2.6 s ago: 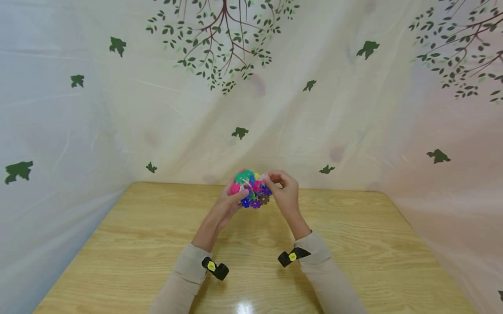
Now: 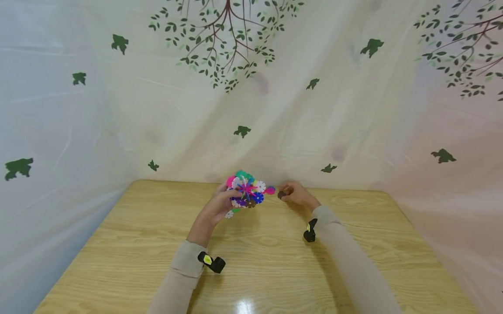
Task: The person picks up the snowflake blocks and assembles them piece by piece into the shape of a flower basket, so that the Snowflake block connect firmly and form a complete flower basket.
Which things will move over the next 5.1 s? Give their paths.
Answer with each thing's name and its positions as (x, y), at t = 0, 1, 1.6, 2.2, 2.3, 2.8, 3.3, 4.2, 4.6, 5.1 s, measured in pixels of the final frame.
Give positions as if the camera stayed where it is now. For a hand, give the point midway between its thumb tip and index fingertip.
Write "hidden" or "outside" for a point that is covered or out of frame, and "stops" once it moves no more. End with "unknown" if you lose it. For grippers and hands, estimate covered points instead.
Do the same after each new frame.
brown snowflake block: (281, 194) (266, 178) (261, 180) (262, 180) (262, 180) (263, 177) (261, 177) (253, 174) stops
left hand: (242, 184) (244, 187) (247, 187) (249, 188) (249, 188) (248, 181) (246, 180) (237, 175) stops
right hand: (282, 195) (268, 175) (263, 178) (263, 179) (263, 180) (264, 177) (264, 177) (273, 179) (270, 189) (271, 192)

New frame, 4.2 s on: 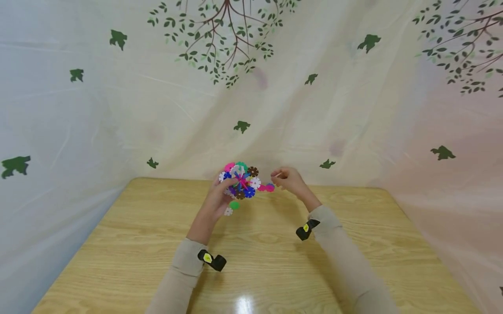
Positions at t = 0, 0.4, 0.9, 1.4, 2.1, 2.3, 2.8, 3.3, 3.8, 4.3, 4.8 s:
multicolored snowflake block basket: (240, 181) (238, 180) (240, 181) (243, 183) (248, 190) stops
brown snowflake block: (253, 172) (251, 171) (253, 172) (256, 174) (262, 185) (263, 187) stops
pink snowflake block: (270, 188) (270, 188) (270, 189) (274, 195) (267, 175) (263, 178) stops
left hand: (236, 173) (234, 171) (236, 173) (239, 174) (246, 182) stops
right hand: (273, 177) (270, 186) (270, 190) (273, 195) (268, 174) (263, 176) stops

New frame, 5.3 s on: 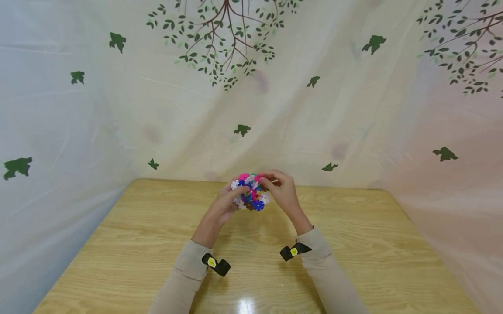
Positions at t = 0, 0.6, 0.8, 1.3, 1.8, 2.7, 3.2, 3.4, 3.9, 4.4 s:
multicolored snowflake block basket: (251, 192) (252, 187) (258, 188) (277, 195) (287, 201) (294, 204) (295, 204) stops
brown snowflake block: (265, 184) (264, 177) (270, 179) (288, 186) (299, 195) (304, 196) (305, 197) (306, 197) (307, 197) hidden
pink snowflake block: (259, 179) (255, 172) (261, 173) (280, 180) (292, 189) (296, 191) stops
left hand: (249, 182) (245, 178) (250, 179) (269, 190) (280, 196) (286, 195) (287, 198) (289, 199) (289, 200) (259, 195)
right hand: (261, 177) (270, 175) (276, 181) (294, 188) (302, 197) (307, 200) (308, 199) (311, 200) (312, 200) (300, 184)

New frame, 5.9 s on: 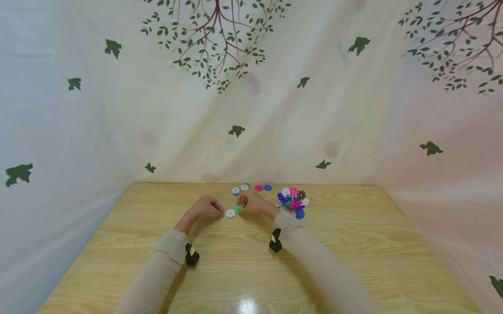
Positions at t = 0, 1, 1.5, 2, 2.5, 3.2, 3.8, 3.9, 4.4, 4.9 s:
green snowflake block: (238, 208) (240, 210) (244, 201) (245, 187) (247, 186) (238, 184) (231, 181) stops
white snowflake block: (230, 213) (230, 215) (233, 203) (238, 189) (241, 189) (231, 187) (222, 184) (222, 185) stops
left hand: (224, 214) (230, 215) (233, 202) (238, 187) (241, 188) (231, 186) (224, 182) (224, 183) (226, 183) (228, 185)
right hand: (240, 209) (242, 211) (245, 199) (248, 185) (249, 185) (242, 183) (235, 189) (235, 189) (236, 193) (242, 182)

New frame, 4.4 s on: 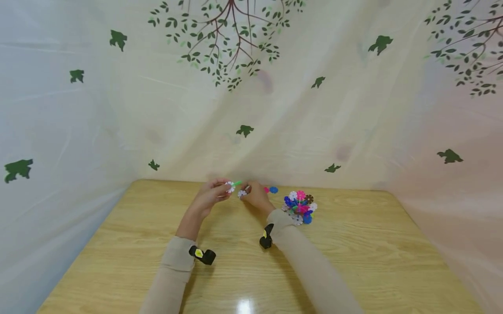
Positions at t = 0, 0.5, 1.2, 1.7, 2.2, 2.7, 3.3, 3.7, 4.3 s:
green snowflake block: (238, 183) (240, 184) (243, 188) (243, 189) (243, 190) (244, 190) (233, 190) (225, 191) (225, 190)
white snowflake block: (230, 187) (233, 188) (236, 191) (235, 191) (235, 192) (237, 193) (228, 196) (224, 197) (224, 197)
white snowflake block: (242, 193) (247, 186) (251, 187) (250, 186) (250, 187) (249, 187) (236, 183) (231, 182) (230, 183)
left hand: (232, 184) (234, 186) (237, 189) (239, 188) (239, 190) (243, 189) (237, 185) (232, 183) (230, 183)
right hand: (242, 194) (248, 184) (253, 183) (252, 184) (252, 184) (250, 184) (244, 184) (241, 191) (243, 198)

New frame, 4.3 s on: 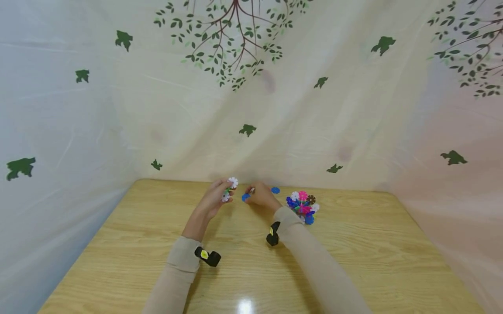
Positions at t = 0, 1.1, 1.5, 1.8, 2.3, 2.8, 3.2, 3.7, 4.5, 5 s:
blue snowflake block: (246, 197) (246, 183) (246, 185) (248, 184) (250, 184) (249, 183) (248, 180) (240, 180) stops
left hand: (233, 183) (235, 184) (237, 185) (238, 185) (241, 185) (242, 184) (244, 181) (238, 179) stops
right hand: (246, 198) (247, 184) (248, 184) (249, 184) (250, 184) (250, 183) (247, 180) (253, 189) (254, 197) (255, 201)

